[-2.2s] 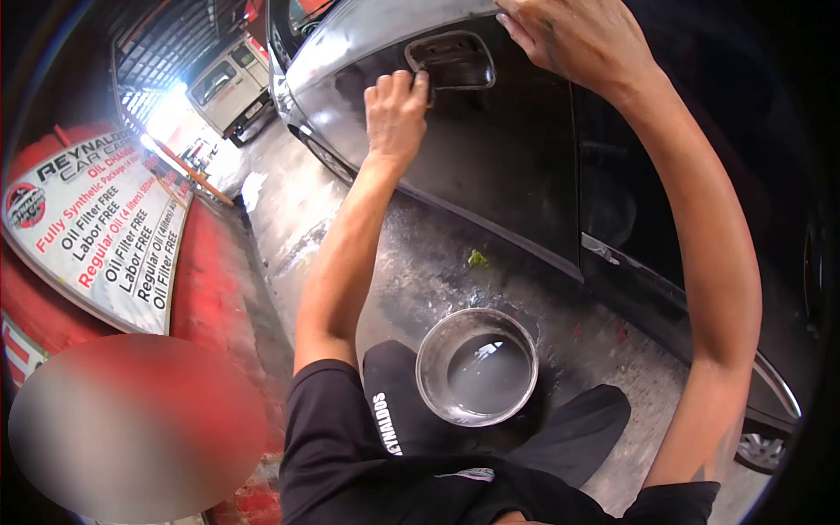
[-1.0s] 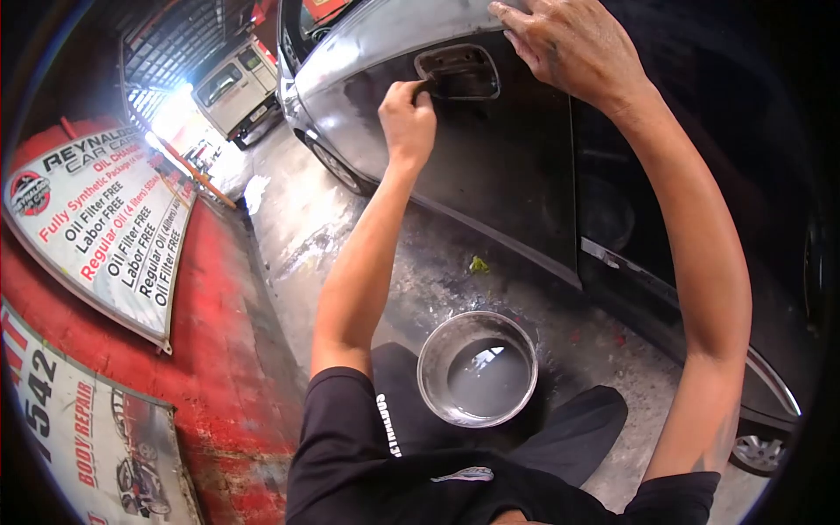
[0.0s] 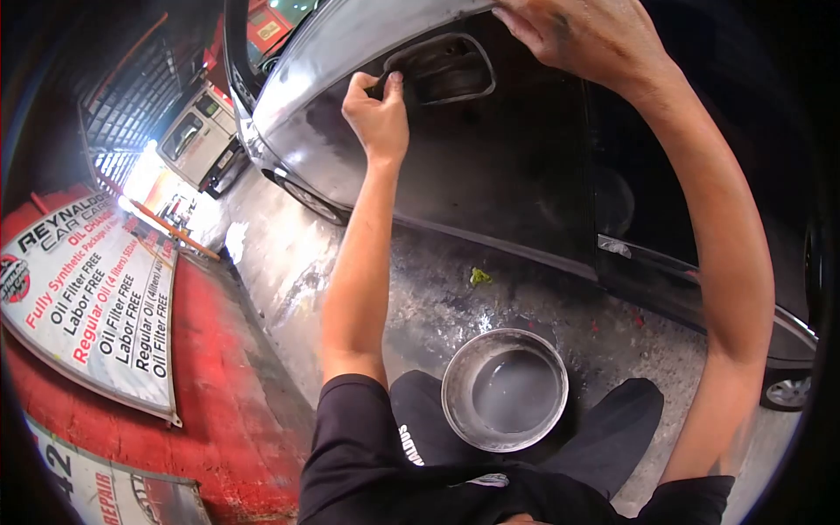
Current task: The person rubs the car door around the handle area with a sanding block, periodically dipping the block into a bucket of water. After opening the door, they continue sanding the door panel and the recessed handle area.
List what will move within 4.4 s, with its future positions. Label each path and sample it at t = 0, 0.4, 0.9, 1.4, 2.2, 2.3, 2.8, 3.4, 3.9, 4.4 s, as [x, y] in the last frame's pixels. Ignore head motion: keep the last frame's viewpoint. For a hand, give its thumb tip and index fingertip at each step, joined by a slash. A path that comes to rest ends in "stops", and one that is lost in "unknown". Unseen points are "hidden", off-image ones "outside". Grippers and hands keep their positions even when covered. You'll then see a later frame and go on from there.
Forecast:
dark sanding block: [381, 88] [398, 67] [391, 71] [385, 93] [385, 92] [384, 92] [379, 81] [384, 82] [381, 88] [415, 103]

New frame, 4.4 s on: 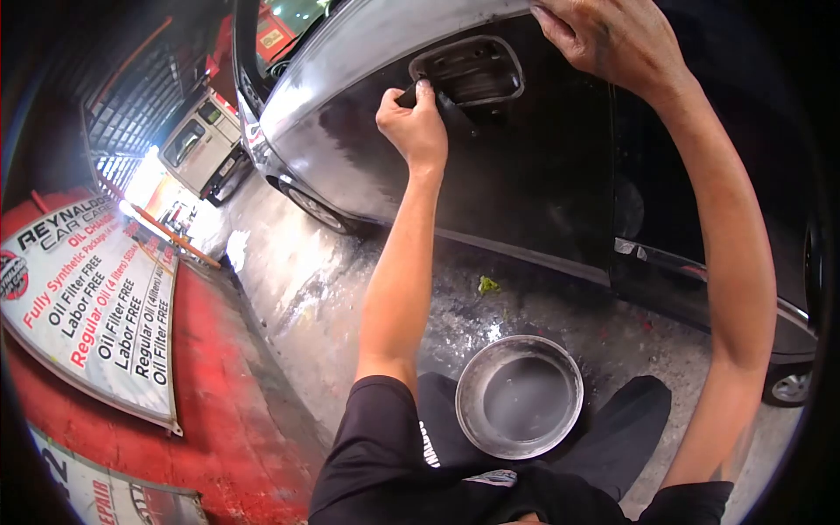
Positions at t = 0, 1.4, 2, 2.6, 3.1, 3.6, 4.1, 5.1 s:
dark sanding block: [440, 105] [411, 97] [410, 96] [404, 86] [408, 97] [402, 86] [404, 89] [400, 78]
left hand: [422, 83]/[415, 102] [429, 81]/[418, 102] [425, 80]/[411, 91] [421, 71]/[403, 84] [426, 83]/[414, 94] [419, 76]/[405, 88] [421, 76]/[411, 91] [416, 70]/[397, 78]

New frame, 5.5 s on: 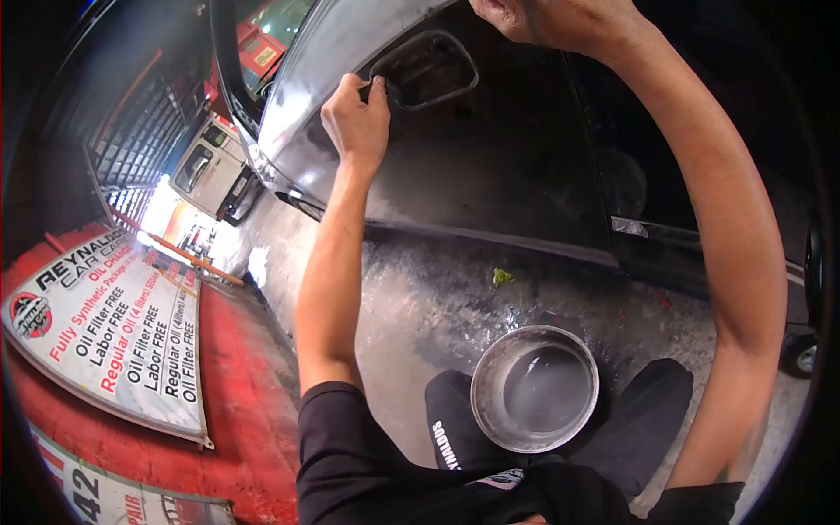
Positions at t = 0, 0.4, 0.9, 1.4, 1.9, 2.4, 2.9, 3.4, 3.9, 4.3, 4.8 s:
dark sanding block: [369, 91] [367, 94] [381, 109] [399, 153] [404, 178] [511, 390] [550, 396] [524, 346] [527, 382] [521, 407] [559, 453]
left hand: [384, 81]/[367, 91] [385, 83]/[368, 91] [400, 100]/[384, 107] [405, 115]/[391, 119] [397, 152]/[382, 87] [526, 374]/[531, 366] [550, 384]/[559, 370] [510, 343]/[509, 322] [523, 375]/[517, 356] [469, 349]/[471, 337] [356, 363]/[368, 353]
right hand: outside outside outside outside outside [496, 6]/outside [503, 16]/outside [539, 312]/[511, 284] [543, 374]/[544, 371] [533, 397]/[535, 400] [576, 456]/[568, 436]

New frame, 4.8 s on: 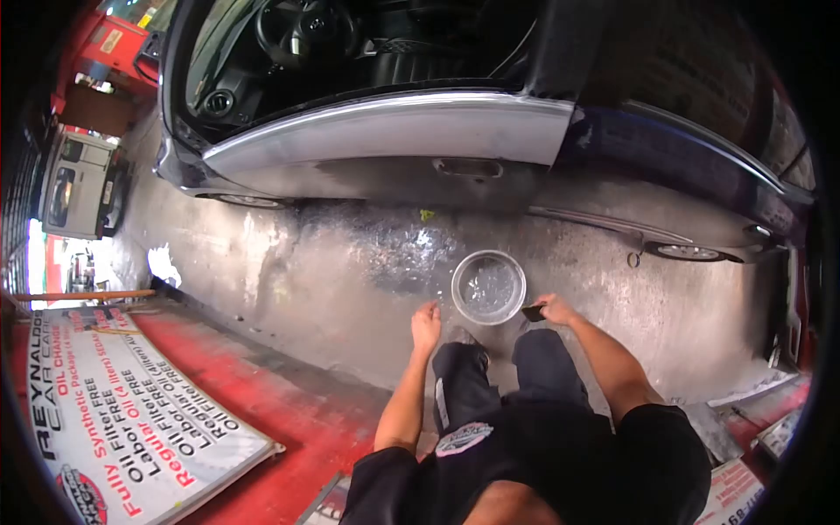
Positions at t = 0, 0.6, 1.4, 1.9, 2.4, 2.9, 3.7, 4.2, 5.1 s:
dark sanding block: [533, 312] [576, 340] [504, 401] [493, 351] [446, 270] [468, 178] [454, 177] [438, 181] [459, 183]
sanded grey and black car door: [383, 160] [383, 160] [396, 165] [396, 155] [398, 158] [386, 149] [398, 131] stops
left hand: [436, 310]/[435, 303] [422, 255]/[430, 251] [474, 116]/[501, 96] [477, 113]/[512, 84] [473, 114]/[504, 88] stops
right hand: [540, 311]/[533, 305] [585, 347]/[587, 336] [508, 403]/[515, 396] [499, 359]/[507, 348] [460, 281]/[466, 261] [465, 179]/[478, 176] [467, 170]/[475, 176] [455, 169]/[457, 176] [482, 174]/[481, 186]

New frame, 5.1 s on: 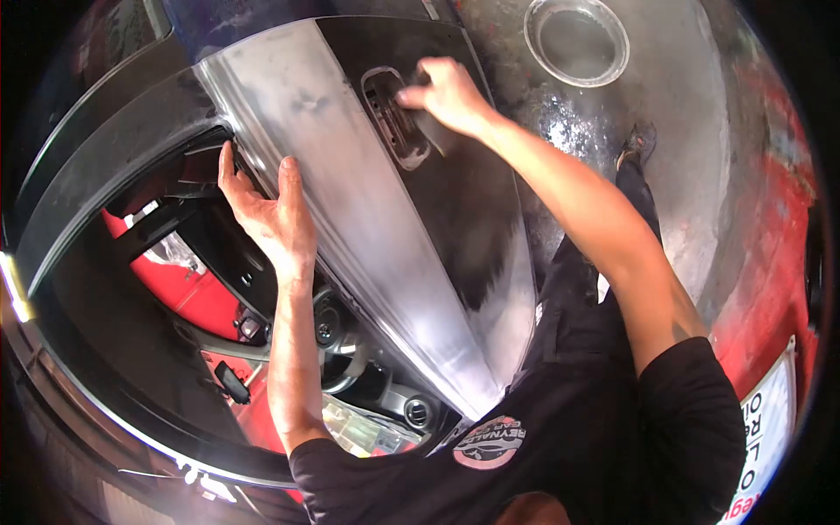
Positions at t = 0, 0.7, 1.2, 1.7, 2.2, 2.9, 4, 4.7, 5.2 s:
dark sanding block: [432, 121] [416, 108] [404, 96] [413, 93] [417, 92] [401, 113] [410, 118] [429, 111] [426, 94]
sanded grey and black car door: [417, 217] [416, 206] [416, 206] [412, 207] [410, 206] [420, 206] [423, 203] [430, 200] [431, 197]
left hand: [290, 159]/[233, 144] [289, 158]/[229, 142] [292, 158]/[233, 143] [291, 158]/[233, 144] [289, 161]/[230, 143] [294, 160]/[232, 141] [293, 157]/[232, 138] [310, 155]/[243, 131] [307, 155]/[240, 133]
right hand: [401, 97]/[424, 89] [384, 85]/[409, 77] [373, 78]/[386, 65] [387, 75]/[401, 64] [386, 76]/[397, 62] [367, 83]/[374, 84] [378, 91]/[390, 88] [424, 150]/[433, 158] [405, 124]/[408, 126]

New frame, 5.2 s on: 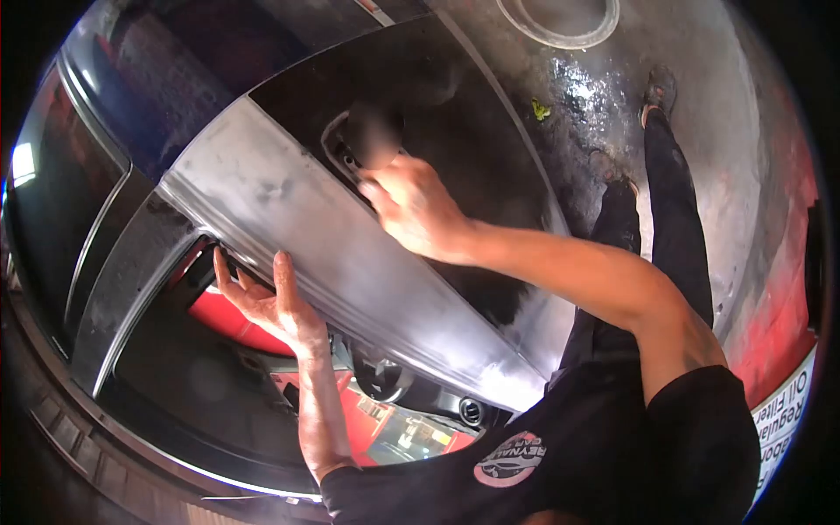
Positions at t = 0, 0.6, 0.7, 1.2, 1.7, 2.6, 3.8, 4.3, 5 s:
dark sanding block: [377, 144] [362, 143] [349, 141] [359, 147] [386, 187] [375, 159] [389, 169] [407, 194] [375, 153]
right hand: [364, 186]/[369, 186] [364, 180]/[369, 177] [352, 169]/[350, 164] [375, 175]/[364, 164] [393, 198]/[384, 192] [405, 206]/[387, 190] [411, 212]/[399, 203] [416, 219]/[410, 211] [402, 170]/[375, 154]

